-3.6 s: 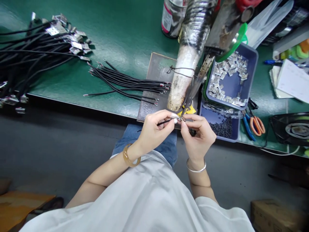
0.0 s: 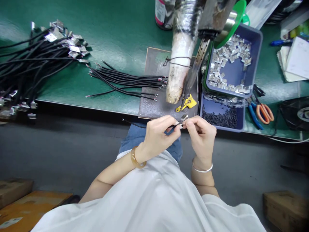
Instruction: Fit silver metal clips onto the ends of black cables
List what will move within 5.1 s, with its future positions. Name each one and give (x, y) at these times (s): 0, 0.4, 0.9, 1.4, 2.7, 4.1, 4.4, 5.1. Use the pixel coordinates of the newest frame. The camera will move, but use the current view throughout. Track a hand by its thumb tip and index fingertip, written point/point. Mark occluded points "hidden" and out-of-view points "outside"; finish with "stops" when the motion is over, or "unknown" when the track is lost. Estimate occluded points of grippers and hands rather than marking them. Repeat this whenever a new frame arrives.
black cable: (170, 128) (172, 130) (165, 119) (169, 118) (174, 135) hidden hidden (170, 121)
silver metal clip: (184, 120) (187, 123) (182, 118) (182, 112) hidden hidden hidden hidden
silver metal clip: hidden hidden hidden hidden hidden hidden (224, 76) (187, 117)
left hand: (178, 125)/(176, 132) (180, 129)/(181, 132) (176, 118)/(178, 120) (176, 113)/(179, 115) (169, 162)/(170, 168) (164, 134)/(164, 136) (164, 132)/(163, 132) (185, 121)/(180, 124)
right hand: (186, 121)/(183, 128) (188, 120)/(186, 123) (197, 121)/(199, 117) (185, 117)/(185, 117) (170, 136)/(175, 140) (222, 80)/(227, 79) (222, 78)/(228, 79) (189, 122)/(188, 122)

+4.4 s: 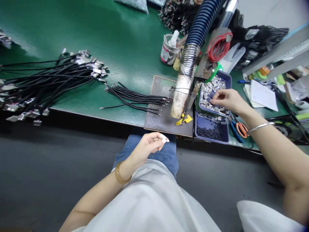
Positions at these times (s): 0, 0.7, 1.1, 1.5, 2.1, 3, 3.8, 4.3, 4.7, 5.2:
black cable: hidden (174, 132) (173, 135) (169, 141) (168, 130) (170, 125) (170, 126) (171, 131) (171, 128) (171, 132)
silver metal clip: (211, 101) (187, 129) (184, 131) (183, 128) (184, 128) (184, 123) (184, 124) (185, 129) (184, 125) (185, 131)
silver solder wire: hidden (196, 119) (189, 121) (186, 119) (195, 117) (195, 114) (194, 113) (201, 115) (194, 114) (196, 116)
left hand: (169, 141)/(166, 142) (186, 132)/(181, 134) (184, 135)/(184, 136) (186, 132)/(181, 137) (184, 130)/(181, 131) (180, 123)/(180, 127) (179, 126)/(181, 128) (180, 131)/(180, 134) (181, 127)/(181, 131) (180, 131)/(182, 135)
right hand: (210, 102)/(214, 103) (188, 133)/(188, 133) (185, 134)/(185, 134) (184, 134)/(183, 132) (187, 134)/(189, 136) (184, 130)/(185, 132) (183, 131)/(184, 133) (208, 134)/(214, 130) (183, 130)/(184, 130) (189, 132)/(192, 132)

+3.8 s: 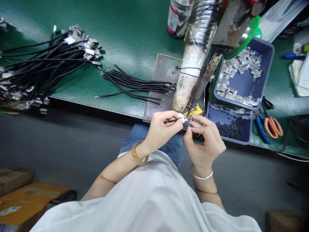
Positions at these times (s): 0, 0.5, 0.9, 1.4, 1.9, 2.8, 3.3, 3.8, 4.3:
black cable: (171, 121) (172, 126) (173, 122) (173, 127) (170, 132) (172, 120) (170, 122) (120, 105) hidden
silver metal clip: (189, 119) (190, 125) (190, 120) (190, 128) (188, 129) (189, 119) (187, 120) (139, 98) hidden
silver solder wire: (205, 105) (214, 109) (205, 107) (207, 109) (198, 113) hidden hidden hidden (221, 108)
left hand: (183, 121)/(184, 124) (184, 127)/(183, 131) (185, 122)/(185, 127) (183, 127)/(186, 132) (183, 131)/(185, 136) (182, 119)/(185, 121) (179, 121)/(183, 124) (133, 100)/(135, 103) unknown
right hand: (187, 128)/(188, 130) (220, 135)/(231, 132) (187, 126)/(188, 127) (196, 129)/(199, 130) (190, 129)/(190, 130) (187, 124)/(189, 125) (186, 128)/(187, 130) unknown

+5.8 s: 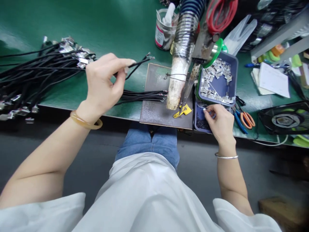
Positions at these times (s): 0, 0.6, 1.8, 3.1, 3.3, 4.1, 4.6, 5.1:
black cable: (133, 65) (133, 108) (166, 128) (164, 125) (164, 123) (165, 118) (165, 122) (165, 119)
black cable: (131, 73) (132, 88) stops
silver metal clip: hidden hidden (178, 121) (181, 123) (181, 121) (181, 114) stops
silver solder wire: (199, 105) (198, 105) (183, 107) (191, 106) (191, 106) (191, 104) stops
left hand: (127, 70)/(135, 69) (141, 110)/(148, 108) (182, 129)/(180, 131) (178, 126)/(175, 128) (178, 123)/(177, 126) (177, 116)/(177, 121) (177, 121)/(179, 124) (176, 118)/(178, 119)
right hand: (206, 112)/(207, 113) (203, 111)/(205, 114) (180, 127)/(179, 126) (186, 130)/(186, 127) (183, 127)/(185, 126) (180, 122)/(181, 124) (181, 124)/(182, 124) (181, 120)/(181, 121)

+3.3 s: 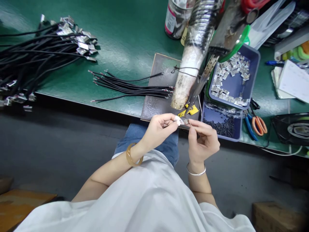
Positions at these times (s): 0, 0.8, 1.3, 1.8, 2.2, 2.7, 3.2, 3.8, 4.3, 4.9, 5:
black cable: (167, 123) (169, 118) (168, 122) (169, 118) (168, 118) (168, 119) (169, 118) (170, 127) (161, 139) (131, 127) (128, 127)
silver metal clip: (186, 122) (186, 114) (186, 119) (186, 117) (186, 117) (185, 118) (186, 118) (187, 130) (178, 145) (152, 128) (148, 127)
yellow clamp with pad: (189, 111) (189, 111) (189, 111) (189, 111) (189, 111) (189, 111) (189, 111) (189, 111) (189, 111) (189, 121) (201, 119)
silver solder wire: (200, 106) (200, 104) (199, 104) (199, 103) (202, 102) (202, 103) (200, 103) (207, 107) (212, 106) (202, 109) (204, 100)
left hand: (183, 124)/(181, 127) (182, 116)/(182, 122) (182, 122)/(183, 126) (180, 118)/(183, 120) (181, 118)/(183, 121) (180, 120)/(181, 124) (180, 119)/(184, 121) (180, 130)/(185, 132) (173, 144)/(175, 149) (147, 129)/(147, 131) (143, 128)/(144, 130)
right hand: (187, 128)/(191, 129) (185, 123)/(185, 125) (185, 125)/(187, 125) (186, 121)/(187, 123) (186, 122)/(187, 124) (185, 124)/(186, 127) (186, 121)/(186, 124) (201, 125)/(200, 122) (198, 119)/(199, 123) (186, 127)/(197, 138) (191, 125)/(201, 137)

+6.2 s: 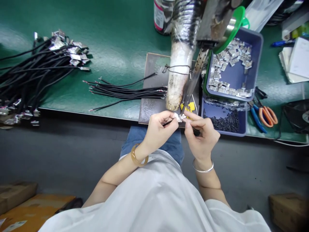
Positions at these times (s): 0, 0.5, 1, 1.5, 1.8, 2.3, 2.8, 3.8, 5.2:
black cable: (167, 122) (167, 119) (168, 121) (171, 146) (171, 135) (167, 129) (169, 130) (173, 131) (167, 127)
silver metal clip: (183, 117) (184, 115) (184, 116) (187, 147) (191, 139) (187, 124) (187, 123) (186, 122) (183, 121)
silver solder wire: (196, 105) (196, 104) (197, 102) (231, 108) (211, 105) (209, 104) hidden hidden hidden
left hand: (179, 120)/(177, 126) (180, 119)/(177, 125) (180, 119)/(174, 127) (181, 146)/(186, 150) (184, 138)/(185, 143) (181, 129)/(184, 129) (180, 127)/(178, 130) (177, 130)/(176, 135) (176, 122)/(179, 127)
right hand: (186, 124)/(187, 126) (187, 123)/(189, 126) (186, 126)/(188, 130) (229, 136)/(222, 133) (208, 109)/(206, 110) (207, 113)/(206, 114) (218, 117)/(221, 117) (186, 126)/(184, 132) (186, 128)/(185, 126)

